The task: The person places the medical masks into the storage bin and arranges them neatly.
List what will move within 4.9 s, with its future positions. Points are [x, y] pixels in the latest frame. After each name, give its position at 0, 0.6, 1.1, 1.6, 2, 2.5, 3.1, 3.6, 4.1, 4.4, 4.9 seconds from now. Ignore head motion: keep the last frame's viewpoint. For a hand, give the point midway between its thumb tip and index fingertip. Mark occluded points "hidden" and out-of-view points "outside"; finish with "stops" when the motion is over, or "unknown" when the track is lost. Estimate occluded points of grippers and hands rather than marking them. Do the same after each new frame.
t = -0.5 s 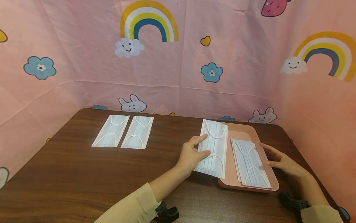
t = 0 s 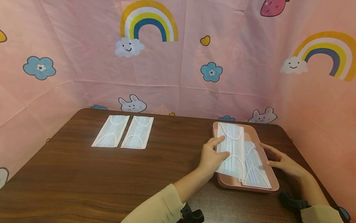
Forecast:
light blue medical mask: [230, 150] [243, 157] [246, 160] [250, 163] stops
left hand: [222, 144] [235, 150] [238, 155] [240, 160] [243, 164] [242, 167] [243, 162] [241, 156] [230, 154] [219, 151] [192, 143]

